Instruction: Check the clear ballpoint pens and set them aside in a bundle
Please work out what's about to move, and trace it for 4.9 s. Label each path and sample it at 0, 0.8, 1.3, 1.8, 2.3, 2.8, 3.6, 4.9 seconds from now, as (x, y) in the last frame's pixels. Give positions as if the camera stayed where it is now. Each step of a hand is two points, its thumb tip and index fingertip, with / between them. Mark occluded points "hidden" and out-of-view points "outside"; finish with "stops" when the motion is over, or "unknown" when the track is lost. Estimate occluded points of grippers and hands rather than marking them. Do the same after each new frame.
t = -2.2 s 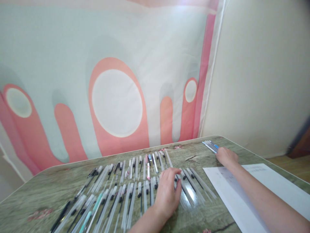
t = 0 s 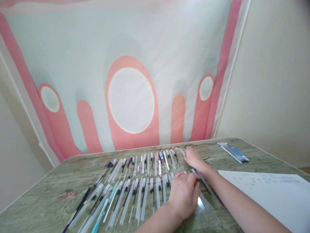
clear ballpoint pen with black end: (184, 153) (167, 154) (159, 154) (161, 154) (156, 155) (151, 156) (155, 155) (160, 155)
thin black ink refill: hidden hidden hidden (179, 155) (181, 150) (177, 149) (174, 151) (180, 149)
left hand: (197, 186)/(201, 181) (168, 154)/(170, 155) (157, 151)/(158, 150) (159, 151)/(160, 151) (155, 154)/(154, 152) (152, 155)/(151, 154) (154, 155)/(154, 154) (160, 154)/(161, 155)
right hand: (186, 155)/(186, 154) (169, 158)/(172, 162) (178, 161)/(181, 163) (182, 159)/(184, 162) (184, 153)/(185, 158) (184, 146)/(184, 150) (180, 148)/(180, 153) (177, 149)/(173, 148)

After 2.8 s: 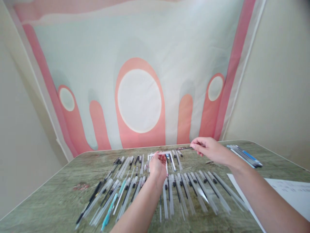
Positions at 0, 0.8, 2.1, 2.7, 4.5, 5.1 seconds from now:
clear ballpoint pen with black end: (160, 153) (163, 153) (170, 152) stops
left hand: (159, 154)/(158, 152) (162, 154)/(162, 152) (167, 153)/(169, 154) (169, 153)/(171, 154) (169, 155)/(169, 155) (167, 153)/(168, 154)
right hand: (192, 146)/(192, 150) (188, 148)/(188, 152) (185, 148)/(181, 147) (185, 148)/(182, 150) unknown

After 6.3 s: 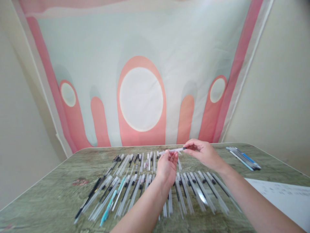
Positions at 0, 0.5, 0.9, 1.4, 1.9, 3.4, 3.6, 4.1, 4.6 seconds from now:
left hand: (169, 151)/(169, 152) (167, 150)/(168, 152) (165, 147)/(167, 149) stops
right hand: (185, 151)/(184, 148) (186, 153)/(185, 152) (185, 152)/(185, 153) (184, 154)/(183, 154) (183, 148)/(184, 159) (182, 151)/(183, 157) (182, 149)/(185, 161) (183, 149)/(184, 158) (183, 151)/(185, 157)

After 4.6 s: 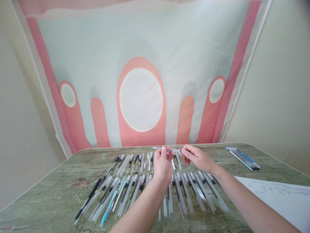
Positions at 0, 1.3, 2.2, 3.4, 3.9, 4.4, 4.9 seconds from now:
clear ballpoint pen with black end: (168, 150) (206, 143) (296, 177) (294, 176) (306, 178) (269, 169) (217, 152)
left hand: (165, 147)/(166, 150) (204, 175)/(208, 177) (240, 226)/(236, 211) (239, 224)/(236, 210) (239, 226)/(235, 210) (217, 196)/(216, 196) (177, 153)/(179, 154)
right hand: (183, 151)/(185, 157) (199, 145)/(194, 146) (274, 176)/(274, 178) (275, 177)/(276, 181) (281, 177)/(282, 181) (249, 168)/(250, 171) (208, 152)/(207, 154)

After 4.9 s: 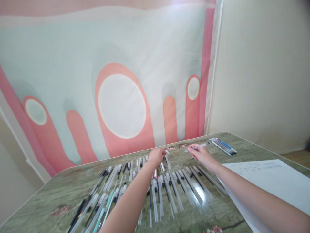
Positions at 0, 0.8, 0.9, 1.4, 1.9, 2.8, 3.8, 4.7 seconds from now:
clear ballpoint pen with black end: (198, 148) (202, 150) (201, 150) (202, 149) (201, 150) (205, 152) (194, 169) (194, 167)
left hand: (164, 155)/(166, 155) (168, 155)/(166, 154) (168, 155)/(167, 154) (167, 154)/(166, 152) (169, 153)/(168, 153) (177, 159)/(173, 158) (183, 163)/(180, 162) (183, 163)/(179, 162)
right hand: (189, 149)/(190, 151) (193, 150)/(193, 152) (193, 150)/(193, 152) (193, 150)/(193, 152) (193, 150)/(193, 152) (194, 149)/(192, 149) (185, 166)/(184, 162) (183, 165)/(183, 161)

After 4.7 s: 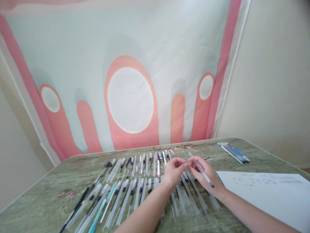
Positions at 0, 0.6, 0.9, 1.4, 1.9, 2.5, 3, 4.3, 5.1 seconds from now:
clear ballpoint pen with black end: (202, 171) (203, 171) (202, 172) (203, 174) (202, 172) (204, 180) (206, 180) stops
left hand: (190, 164)/(186, 164) (190, 165)/(185, 164) (189, 165)/(184, 163) (190, 165)/(186, 163) (185, 161)/(182, 160) (181, 158)/(179, 156) (182, 158)/(180, 157) (184, 159)/(180, 156) (184, 160)/(181, 159)
right hand: (190, 167)/(190, 162) (191, 168)/(191, 162) (191, 168)/(191, 163) (189, 168)/(191, 163) (192, 165)/(191, 159) (193, 173)/(188, 165) (195, 173)/(193, 167) stops

